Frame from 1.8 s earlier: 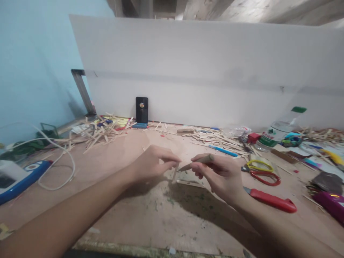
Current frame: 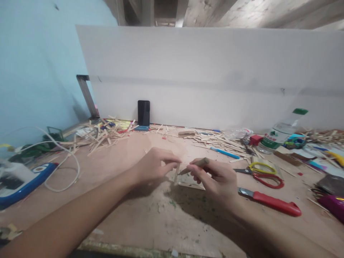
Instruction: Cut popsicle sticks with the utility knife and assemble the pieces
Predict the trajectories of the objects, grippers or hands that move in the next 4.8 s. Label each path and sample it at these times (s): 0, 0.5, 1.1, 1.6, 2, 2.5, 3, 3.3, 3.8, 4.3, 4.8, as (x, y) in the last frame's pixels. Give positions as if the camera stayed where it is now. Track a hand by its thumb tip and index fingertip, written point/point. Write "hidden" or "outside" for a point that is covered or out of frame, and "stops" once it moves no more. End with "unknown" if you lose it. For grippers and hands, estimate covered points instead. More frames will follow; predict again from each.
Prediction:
gray-beige pen: (194, 166) (188, 171) (205, 165) (204, 164) (204, 163) (206, 163) (205, 165) (198, 167) stops
short popsicle stick piece: (177, 175) (178, 174) (181, 161) (178, 164) (171, 167) (176, 177) (178, 179) stops
left hand: (178, 164)/(184, 167) (180, 168)/(189, 168) (175, 169)/(189, 154) (176, 158)/(176, 156) (178, 157)/(180, 157) (179, 166)/(184, 169) (181, 168)/(185, 172) (180, 167)/(184, 170) (180, 168)/(184, 171) (181, 169)/(184, 172) (183, 170)/(186, 174)
right hand: (189, 164)/(190, 174) (185, 168)/(185, 177) (203, 154)/(206, 172) (202, 153)/(205, 170) (201, 155)/(201, 168) (202, 156)/(202, 167) (200, 160)/(201, 170) (193, 164)/(195, 173) (193, 164)/(194, 173) (193, 163)/(194, 173) (190, 164)/(192, 175)

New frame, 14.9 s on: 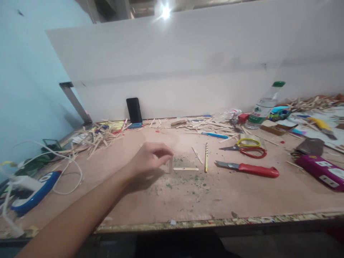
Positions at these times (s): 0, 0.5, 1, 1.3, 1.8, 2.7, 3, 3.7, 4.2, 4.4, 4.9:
gray-beige pen: hidden (214, 124) (187, 151) (184, 151) (181, 155) (179, 154) (180, 152) (177, 152) (178, 152) (179, 152) (177, 155)

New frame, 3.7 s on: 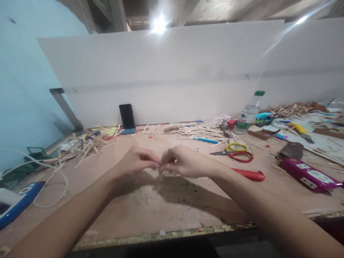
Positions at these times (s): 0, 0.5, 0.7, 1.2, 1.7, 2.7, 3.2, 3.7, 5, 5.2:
gray-beige pen: (167, 159) (167, 159) (169, 159) (167, 162) (167, 159) (168, 163) (168, 163) (165, 165) (166, 165) (165, 170)
left hand: (160, 167)/(160, 166) (160, 167)/(161, 166) (160, 168)/(161, 167) (159, 168)/(160, 167) (160, 167)/(159, 166) (160, 171)/(159, 169) (159, 171)/(160, 170) (160, 173)/(160, 170) stops
right hand: (163, 170)/(159, 174) (160, 168)/(160, 174) (161, 168)/(160, 175) (162, 172)/(159, 179) (158, 167)/(158, 174) (161, 173)/(160, 179) (159, 171)/(163, 178) (158, 170)/(164, 179) (159, 173)/(163, 181) (158, 177)/(163, 185)

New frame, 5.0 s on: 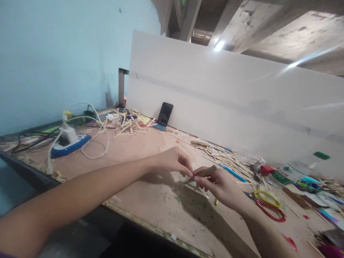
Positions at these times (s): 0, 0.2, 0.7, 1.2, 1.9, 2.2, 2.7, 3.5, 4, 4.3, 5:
gray-beige pen: (203, 173) (199, 177) (208, 172) (205, 170) (201, 170) (197, 175) (196, 174) (200, 170) (203, 168) (200, 170) (208, 166)
right hand: (194, 176)/(193, 186) (192, 180)/(190, 189) (199, 176)/(197, 181) (197, 171)/(196, 177) (195, 173)/(194, 179) (193, 178)/(191, 183) (193, 177)/(191, 181) (195, 171)/(193, 177) (196, 171)/(193, 176) stops

